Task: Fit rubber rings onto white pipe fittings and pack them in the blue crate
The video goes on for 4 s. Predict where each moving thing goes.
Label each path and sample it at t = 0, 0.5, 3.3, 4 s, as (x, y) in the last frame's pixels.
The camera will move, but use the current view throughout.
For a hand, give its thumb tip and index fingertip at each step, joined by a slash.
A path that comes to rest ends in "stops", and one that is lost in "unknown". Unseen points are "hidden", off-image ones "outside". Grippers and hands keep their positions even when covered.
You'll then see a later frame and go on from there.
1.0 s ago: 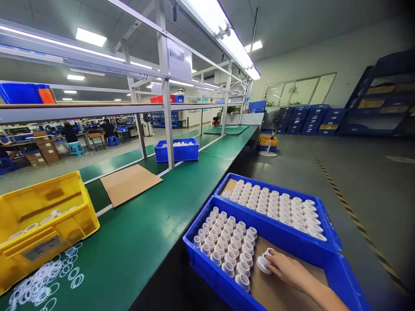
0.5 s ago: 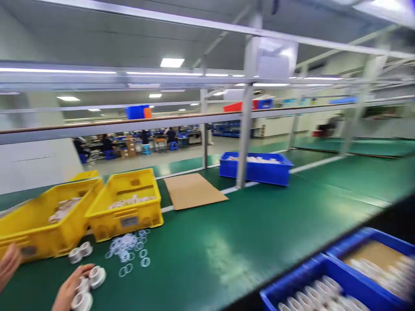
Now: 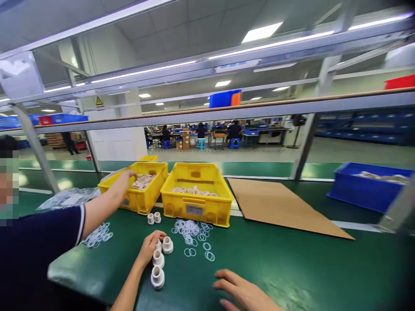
bunch of white pipe fittings: (160, 259) (159, 257) (273, 306) (259, 303)
left hand: (160, 231)/(166, 236) (158, 229)/(166, 235) outside/(287, 307) outside/(276, 301)
right hand: (214, 295)/(203, 287) (157, 292)/(155, 277) outside (262, 309)/(255, 302)

